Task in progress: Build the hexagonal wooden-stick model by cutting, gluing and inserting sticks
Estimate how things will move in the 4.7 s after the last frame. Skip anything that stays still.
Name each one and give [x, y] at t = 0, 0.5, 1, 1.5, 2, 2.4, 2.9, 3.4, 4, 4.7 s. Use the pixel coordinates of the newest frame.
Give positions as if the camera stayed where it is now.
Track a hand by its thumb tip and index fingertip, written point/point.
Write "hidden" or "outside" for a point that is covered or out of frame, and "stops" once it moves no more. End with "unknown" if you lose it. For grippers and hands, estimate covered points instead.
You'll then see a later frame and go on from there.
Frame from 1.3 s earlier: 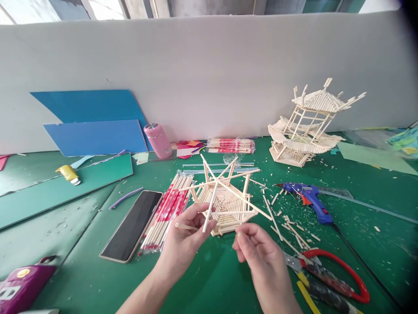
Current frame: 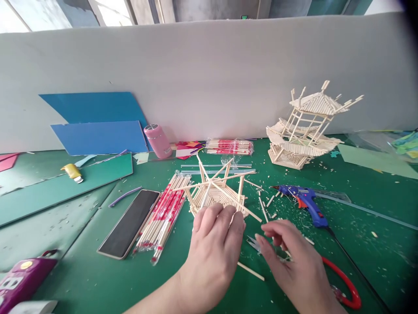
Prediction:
left hand: [237, 233]/[246, 217] [240, 221]/[243, 217] [243, 222]/[245, 223] [243, 223]/[243, 225] [242, 222]/[245, 221] [214, 227]/[214, 206] [201, 227]/[203, 213] [198, 222]/[204, 215] [198, 223]/[202, 217] [201, 219]/[203, 217]
right hand: [259, 241]/[260, 231] [244, 217]/[242, 205] [243, 216]/[241, 214] [244, 216]/[242, 215] [244, 217]/[240, 213] [246, 223]/[251, 197] [218, 222]/[213, 216] [218, 216]/[212, 219] stops

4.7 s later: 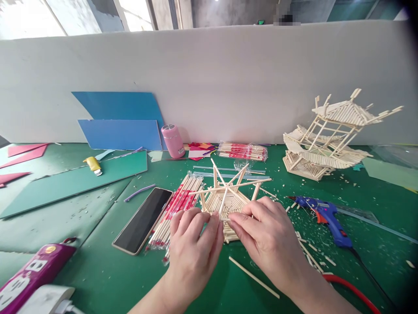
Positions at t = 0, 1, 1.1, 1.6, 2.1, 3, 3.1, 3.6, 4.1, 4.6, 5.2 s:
left hand: [220, 224]/[221, 221] [220, 225]/[223, 219] [219, 224]/[223, 219] [218, 224]/[221, 220] [218, 224]/[221, 221] [219, 223]/[222, 221] [219, 223]/[222, 221] [219, 222]/[221, 220] [220, 223]/[219, 219] [259, 232]/[260, 219] [258, 230]/[261, 231]
right hand: [236, 220]/[230, 222] [247, 228]/[241, 210] [254, 230]/[251, 204] [269, 233]/[264, 216] [271, 231]/[263, 219] [269, 230]/[265, 223] [269, 230]/[265, 224] [267, 232]/[264, 225] [268, 232]/[265, 225] [266, 231]/[262, 220] [268, 228]/[263, 220]

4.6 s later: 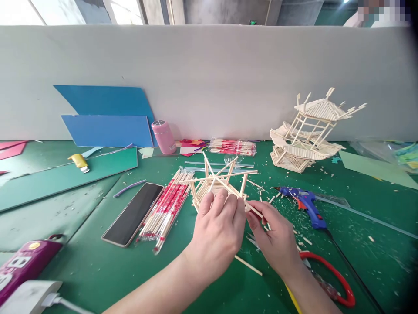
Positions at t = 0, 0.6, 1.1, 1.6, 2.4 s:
left hand: [240, 215]/[242, 204] [240, 214]/[244, 216] [240, 215]/[246, 215] [237, 215]/[246, 213] [237, 209]/[243, 218]

